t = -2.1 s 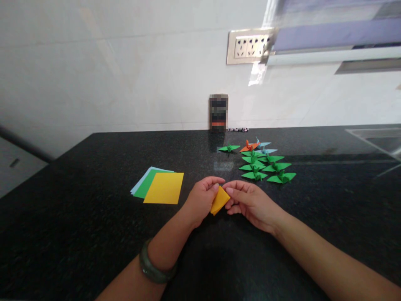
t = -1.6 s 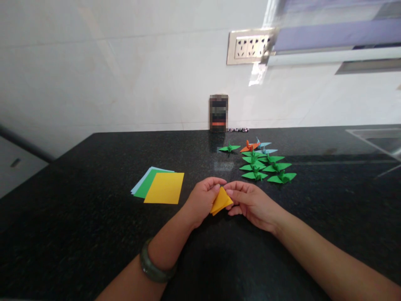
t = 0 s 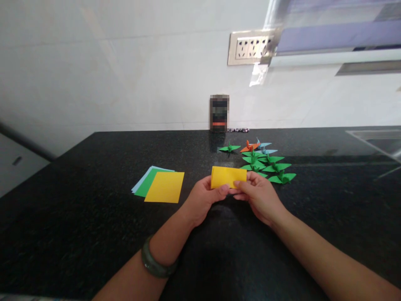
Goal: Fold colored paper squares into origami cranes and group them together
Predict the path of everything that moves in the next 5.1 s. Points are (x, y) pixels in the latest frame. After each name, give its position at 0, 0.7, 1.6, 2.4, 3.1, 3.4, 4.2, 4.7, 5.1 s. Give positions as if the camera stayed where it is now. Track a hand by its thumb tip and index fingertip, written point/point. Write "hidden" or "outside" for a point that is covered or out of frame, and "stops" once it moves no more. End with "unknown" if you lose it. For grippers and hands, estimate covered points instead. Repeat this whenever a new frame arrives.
folded yellow origami paper: (228, 177) (218, 178) (221, 178) (224, 178) (225, 179) (219, 175) (230, 188) (228, 188) (230, 185)
left hand: (228, 185)/(228, 179) (223, 182)/(224, 183) (230, 188)/(231, 186) (227, 186)/(227, 188) (228, 186)/(229, 192) (223, 182)/(223, 188) (224, 183)/(223, 187) (225, 184)/(226, 185) (222, 178)/(225, 180)
right hand: (232, 183)/(239, 181) (232, 192)/(226, 193) (232, 184)/(236, 186) (226, 189)/(230, 193) (227, 194)/(232, 198) (232, 188)/(240, 197) (231, 185)/(229, 182) (232, 184)/(228, 183) (237, 187)/(225, 186)

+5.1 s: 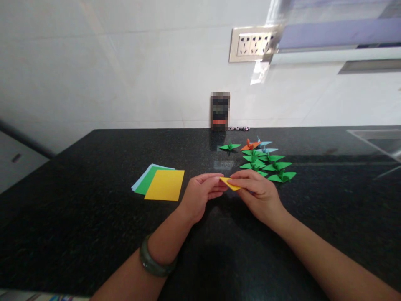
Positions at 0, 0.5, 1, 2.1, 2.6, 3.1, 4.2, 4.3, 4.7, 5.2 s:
folded yellow origami paper: (231, 183) (225, 175) (227, 176) (231, 181) (230, 180) (226, 175) (232, 185) stops
left hand: (222, 177)/(225, 178) (224, 181)/(220, 173) (231, 185)/(230, 187) (232, 183)/(232, 196) (236, 191)/(232, 200) (225, 183)/(224, 194) (228, 181)/(230, 190) (228, 181)/(231, 190) (230, 182)/(232, 193) (226, 180)/(232, 190)
right hand: (237, 185)/(225, 184) (232, 189)/(227, 188) (233, 183)/(233, 188) (232, 182)/(235, 189) (231, 184)/(234, 189) (241, 179)/(247, 185) (236, 181)/(232, 182) (237, 181)/(231, 182) (237, 180)/(233, 185) (237, 180)/(241, 173)

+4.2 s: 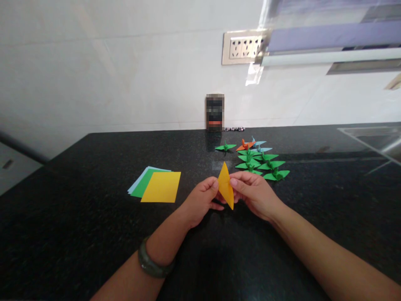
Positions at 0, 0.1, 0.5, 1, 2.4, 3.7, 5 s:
folded yellow origami paper: (226, 186) (225, 185) (225, 185) (225, 185) (233, 189) (232, 192) (224, 189)
right hand: (229, 181)/(226, 182) (230, 181)/(225, 182) (229, 180)/(227, 185) (230, 181)/(234, 174) (232, 193)/(229, 187) (233, 188)/(226, 177) (228, 181)/(233, 196)

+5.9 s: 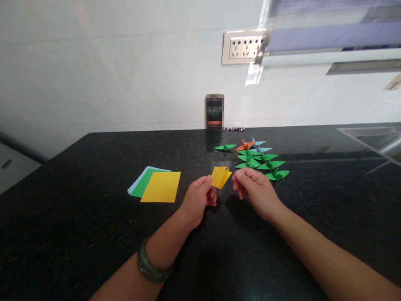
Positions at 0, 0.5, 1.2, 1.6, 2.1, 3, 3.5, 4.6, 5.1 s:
folded yellow origami paper: (221, 177) (223, 177) (227, 183) (224, 185) (220, 184) (221, 187) (217, 189) (219, 191) (219, 187)
left hand: (213, 177)/(214, 188) (223, 180)/(226, 183) (229, 191)/(226, 184) (227, 187)/(223, 183) (217, 180)/(220, 180) (217, 181)/(222, 181) (215, 181)/(218, 183) (213, 175)/(217, 183) (218, 180)/(221, 182)
right hand: (234, 175)/(233, 182) (230, 179)/(232, 183) (230, 184)/(223, 173) (230, 182)/(223, 183) (230, 183)/(226, 173) (226, 186)/(222, 182) (225, 191)/(217, 193) (224, 188)/(226, 191) (222, 200)/(216, 191)

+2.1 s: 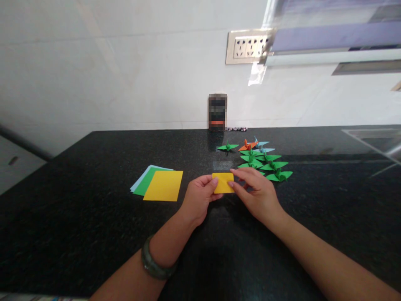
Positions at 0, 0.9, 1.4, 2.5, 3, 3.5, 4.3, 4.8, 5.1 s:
left hand: (220, 179)/(223, 179) (221, 180)/(225, 180) (218, 180)/(221, 182) (216, 175)/(220, 182) (221, 179)/(224, 182) (218, 178)/(224, 178) (227, 182)/(229, 184) (225, 185)/(226, 190) (221, 177)/(220, 181)
right hand: (233, 183)/(229, 173) (230, 185)/(226, 181) (229, 190)/(221, 192) (227, 188)/(229, 190) (225, 200)/(219, 190) (231, 189)/(226, 190) (233, 182)/(232, 189) (226, 186)/(231, 193) (232, 182)/(231, 185)

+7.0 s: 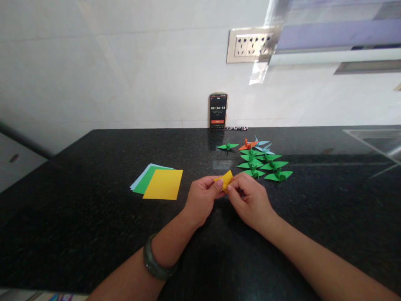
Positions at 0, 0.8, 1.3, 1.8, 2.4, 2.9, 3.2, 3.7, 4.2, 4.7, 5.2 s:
folded yellow origami paper: (225, 180) (224, 185) (225, 186) (225, 192) (225, 195) (225, 190) (228, 188) (231, 191) (225, 186) (227, 188) (229, 195)
left hand: (227, 181)/(229, 179) (215, 171)/(221, 182) (222, 180)/(227, 181) (223, 182)/(228, 183) (227, 184)/(227, 188) (224, 180)/(224, 181) (227, 184)/(225, 188) (233, 188)/(231, 193) (231, 183)/(232, 187) (234, 188)/(235, 188) (226, 182)/(234, 192)
right hand: (231, 187)/(231, 195) (224, 190)/(224, 187) (229, 189)/(220, 175) (234, 191)/(221, 195) (233, 194)/(223, 200) (222, 187)/(227, 196) (228, 179)/(231, 191) (230, 180)/(236, 195) (230, 184)/(231, 187) (229, 186)/(225, 180) (235, 189)/(229, 192)

